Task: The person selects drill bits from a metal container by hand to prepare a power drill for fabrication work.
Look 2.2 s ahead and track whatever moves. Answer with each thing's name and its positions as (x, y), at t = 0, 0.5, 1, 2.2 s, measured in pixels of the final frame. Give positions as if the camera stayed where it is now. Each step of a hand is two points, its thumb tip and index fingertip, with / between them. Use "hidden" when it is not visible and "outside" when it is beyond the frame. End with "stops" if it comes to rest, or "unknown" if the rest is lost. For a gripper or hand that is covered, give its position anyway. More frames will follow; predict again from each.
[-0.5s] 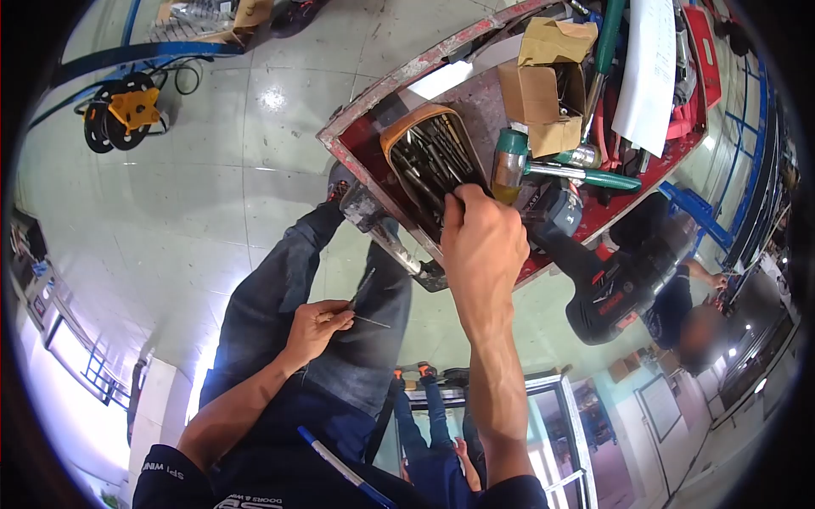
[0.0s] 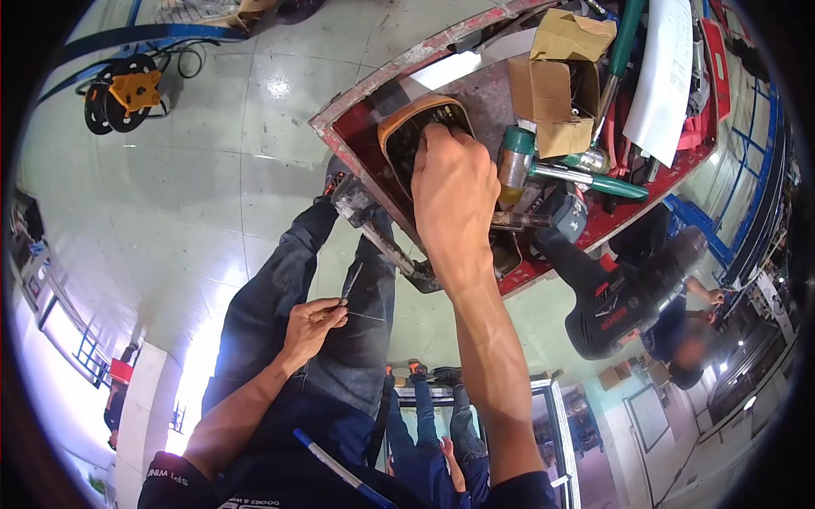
large steel twist drill bit: hidden (496, 222) (501, 221) (548, 334)
left hand: (341, 311)/(342, 302) (343, 314)/(344, 306) (337, 316)/(339, 307) (434, 237)/(492, 162)
right hand: (430, 147)/(431, 141) (539, 228)/(537, 215) (545, 253)/(541, 227) (564, 355)/(573, 333)

